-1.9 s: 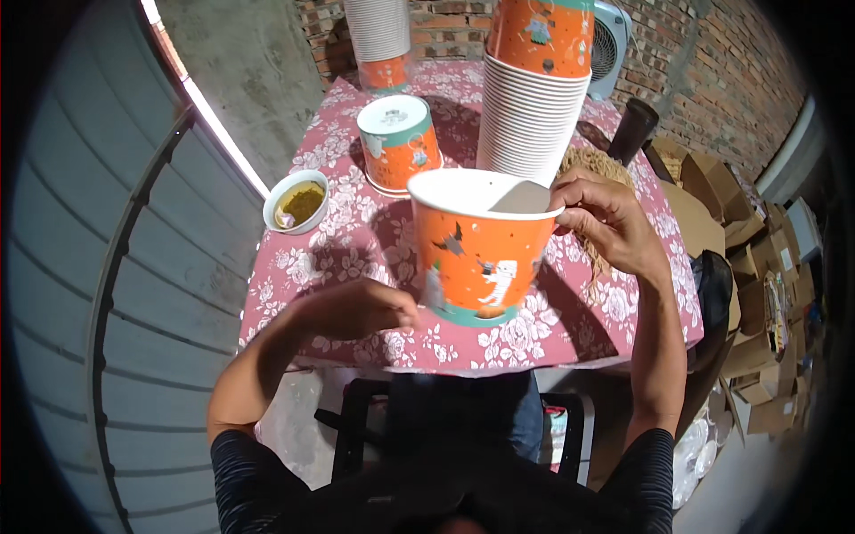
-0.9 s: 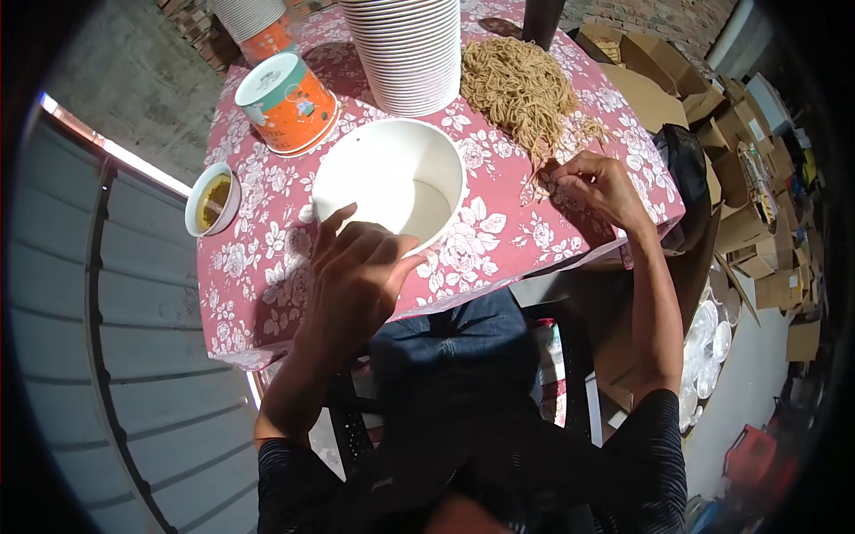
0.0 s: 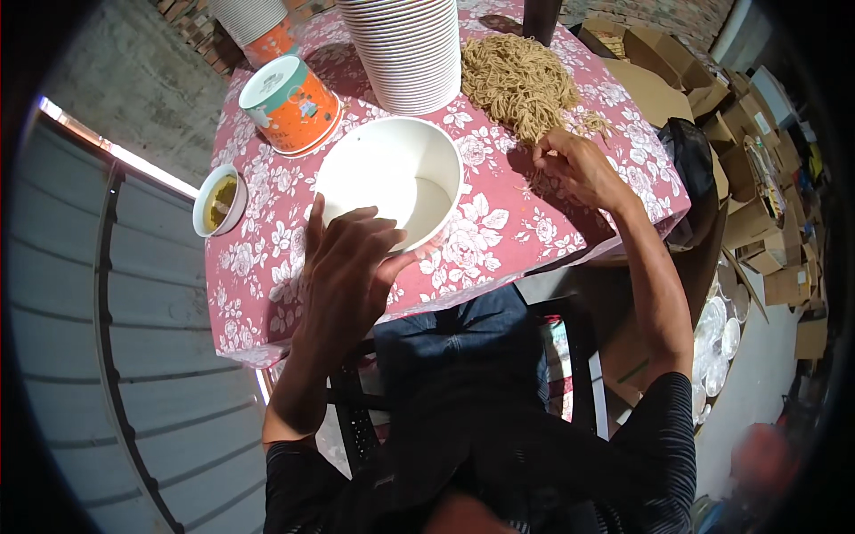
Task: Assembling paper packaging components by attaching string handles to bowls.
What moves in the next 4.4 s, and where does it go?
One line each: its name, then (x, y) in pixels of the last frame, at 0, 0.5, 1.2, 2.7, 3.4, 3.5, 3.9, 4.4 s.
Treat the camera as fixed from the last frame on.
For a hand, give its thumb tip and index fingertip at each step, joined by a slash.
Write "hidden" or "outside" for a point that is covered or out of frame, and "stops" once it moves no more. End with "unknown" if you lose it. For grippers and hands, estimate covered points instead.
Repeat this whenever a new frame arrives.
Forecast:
piece of tan twine: hidden hidden (547, 161) (488, 264) (499, 208) stops
left hand: (405, 253)/(399, 237) (400, 257)/(399, 238) (396, 257)/(399, 241) (400, 241)/(401, 227) (408, 242)/(404, 213) stops
right hand: (548, 162)/(547, 159) (551, 177)/(547, 168) (554, 153)/(554, 157) (466, 354)/(475, 354) (455, 237)/(461, 242) (453, 235)/(460, 239) (450, 238)/(457, 243) (451, 231)/(456, 236)

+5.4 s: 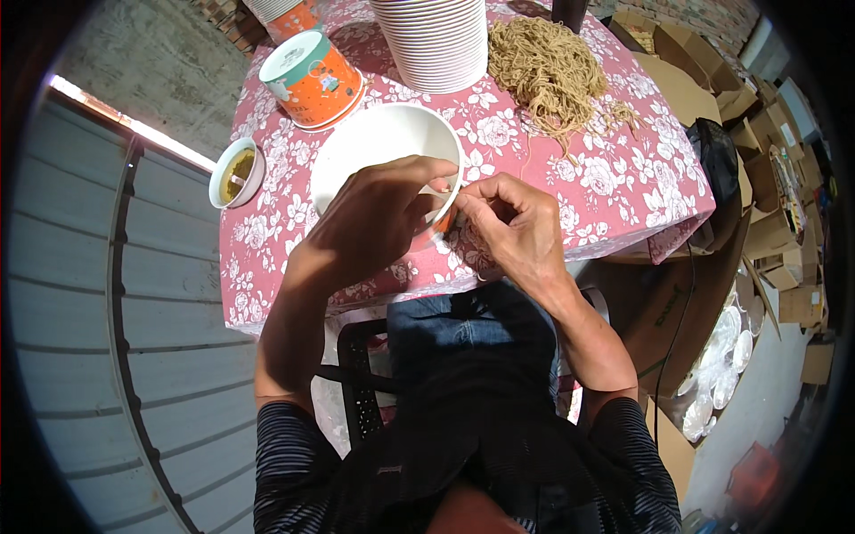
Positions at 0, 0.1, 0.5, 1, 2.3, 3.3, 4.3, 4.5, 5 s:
orange paper bowl with white interior: (390, 171) (389, 170) (388, 170) (383, 178) (423, 176) (431, 180) (438, 171) stops
piece of tan twine: (461, 200) (461, 199) (456, 197) (447, 194) (512, 216) (526, 217) (517, 226) (523, 222) (527, 216)
left hand: (429, 192)/(451, 164) (433, 192)/(452, 171) (434, 190)/(436, 191) (404, 179)/(406, 184) (493, 188)/(490, 191) (509, 223)/(503, 227) (510, 190)/(514, 180) (514, 213)/(520, 195) (516, 220)/(520, 199)
right hand: (462, 200)/(465, 200) (462, 201)/(465, 198) (456, 202)/(461, 198) (459, 216)/(446, 170) (540, 217)/(541, 207) (544, 229)/(530, 202) (534, 244)/(533, 241) (532, 224)/(527, 236) (535, 214)/(526, 229)

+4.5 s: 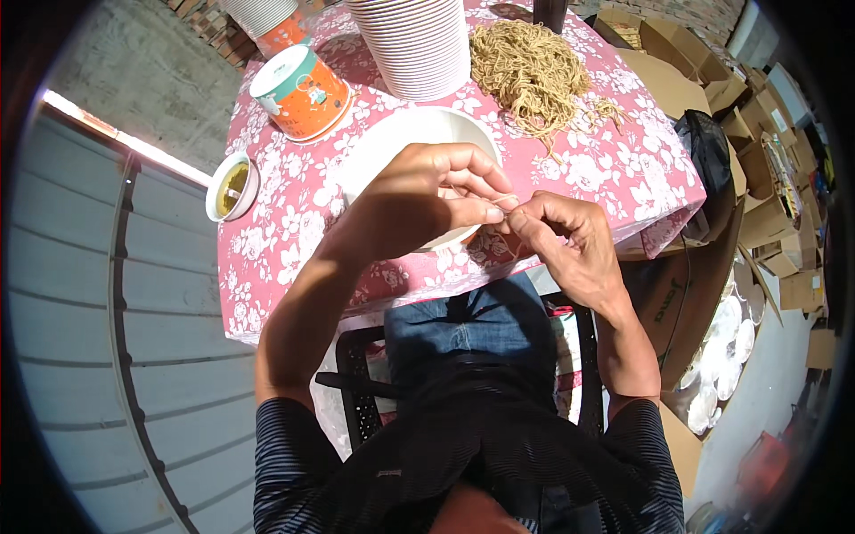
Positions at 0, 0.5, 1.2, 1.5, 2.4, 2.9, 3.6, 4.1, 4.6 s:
piece of tan twine: (506, 222) (509, 215) (501, 200) (504, 200) (496, 193) (501, 201) (502, 210) (506, 200) (511, 193)
left hand: (496, 213)/(502, 195) (499, 219)/(502, 199) (494, 193)/(489, 189) (491, 193)/(484, 186) (471, 187)/(486, 176) (479, 196)/(481, 193) (494, 203)/(491, 205) (486, 201)/(482, 197) (471, 195)/(486, 185)
right hand: (515, 223)/(512, 235) (518, 213)/(510, 228) (504, 211)/(498, 203) (502, 207)/(501, 208) (500, 200)/(504, 193) (506, 200)/(509, 199) (503, 222)/(508, 195) (511, 214)/(516, 198) (532, 197)/(535, 188)

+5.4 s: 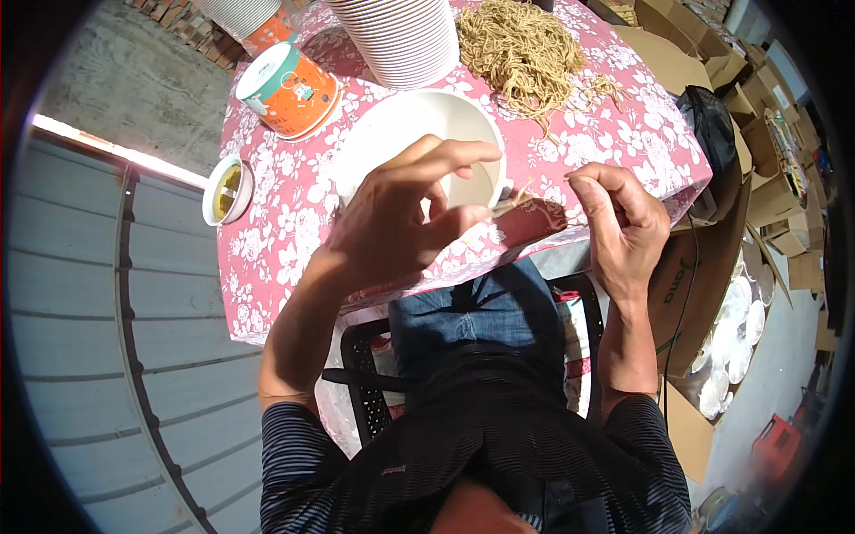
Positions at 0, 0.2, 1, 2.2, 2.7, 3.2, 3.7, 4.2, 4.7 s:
orange paper bowl with white interior: (421, 164) (435, 169) (425, 179) (436, 166) (438, 162) (443, 164) (429, 158) (429, 147) (426, 145)
piece of tan twine: (521, 198) (538, 201) (562, 198) (511, 231) (514, 225) (493, 207) (529, 212) (554, 183) (556, 182)
left hand: (471, 205)/(486, 166) (493, 211)/(523, 169) (503, 226)/(499, 219) (499, 201)/(511, 163) (516, 203)/(526, 167) (481, 158)/(489, 137) (493, 219)/(506, 198) (469, 215)/(485, 197) (475, 222)/(474, 206)
right hand: (576, 179)/(574, 174) (572, 187)/(572, 184) (611, 168)/(619, 169) (523, 221)/(516, 205) (525, 217)/(523, 200) (554, 208)/(551, 192) (592, 221)/(578, 214) (653, 205)/(634, 145) (652, 197)/(643, 138)

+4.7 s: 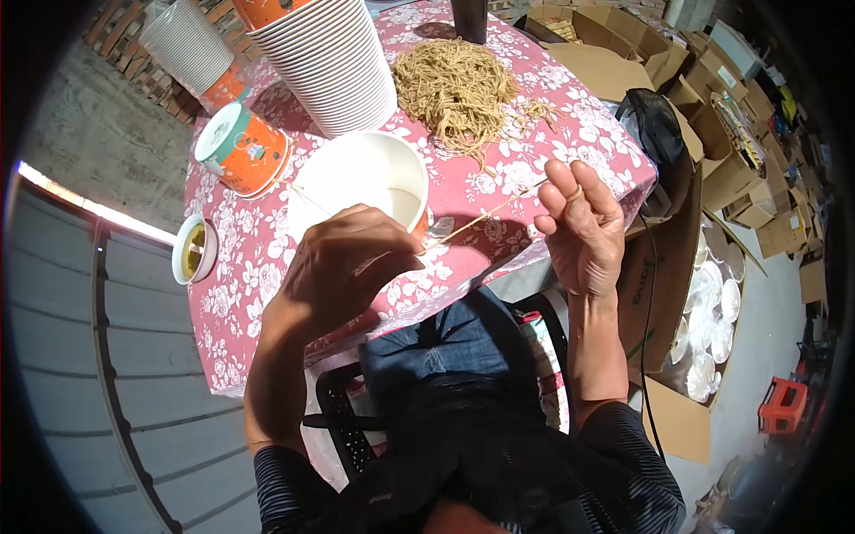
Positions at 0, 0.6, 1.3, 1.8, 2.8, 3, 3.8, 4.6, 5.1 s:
orange paper bowl with white interior: (361, 199) (343, 212) (326, 224) (328, 221) (345, 197) (346, 197) (353, 199) (339, 210) (337, 216)
piece of tan twine: (486, 215) (475, 225) (443, 272) (424, 265) (398, 250) (399, 251) (398, 261) (398, 233) (419, 217)
left hand: (413, 264)/(411, 249) (413, 278)/(391, 266) (397, 253)/(382, 230) (383, 259)/(367, 219) (361, 256)/(354, 248) (360, 257)/(355, 248) (361, 234)/(374, 214) (374, 222)/(378, 228) (401, 206)/(414, 217)
right hand: (582, 211)/(566, 157) (584, 195)/(566, 166) (497, 236)/(495, 211) (437, 243)/(454, 237) (406, 243)/(418, 240) (409, 246)/(419, 241) (405, 240)/(415, 238) (409, 249)/(410, 237) (437, 234)/(434, 232)

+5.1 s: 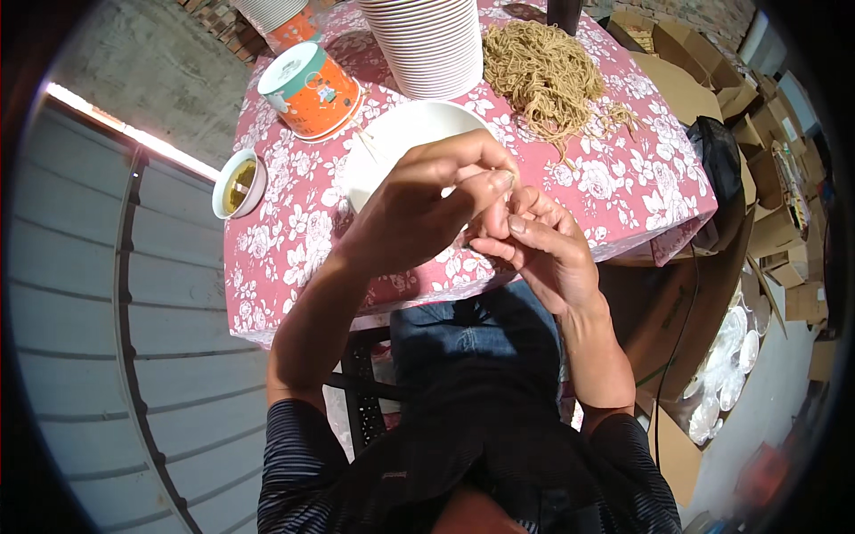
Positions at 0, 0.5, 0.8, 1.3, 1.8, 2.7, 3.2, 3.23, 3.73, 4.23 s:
orange paper bowl with white interior: (422, 174) (411, 186) (412, 235) (429, 205) (456, 211) (474, 198) (467, 203) (466, 203) (463, 211) (464, 222)
piece of tan twine: (509, 194) (498, 183) (453, 239) (482, 188) (491, 141) (514, 193) (494, 203) (493, 203) (488, 206) (483, 206)
left hand: (499, 178)/(505, 192) (466, 165)/(470, 177) (418, 120)/(419, 130) (422, 88)/(416, 95) (443, 111)/(436, 122) (417, 114)/(420, 120) (389, 111)/(404, 110) (389, 112)/(404, 111) (403, 128)/(407, 111) (411, 145)/(412, 130)
right hand: (520, 215)/(518, 212) (528, 153)/(517, 140) (471, 131)/(457, 124) (463, 100)/(448, 96) (474, 100)/(461, 116) (430, 130)/(436, 112) (430, 142)/(434, 140) (430, 142)/(434, 140) (426, 137)/(428, 138) (425, 140)/(426, 148)

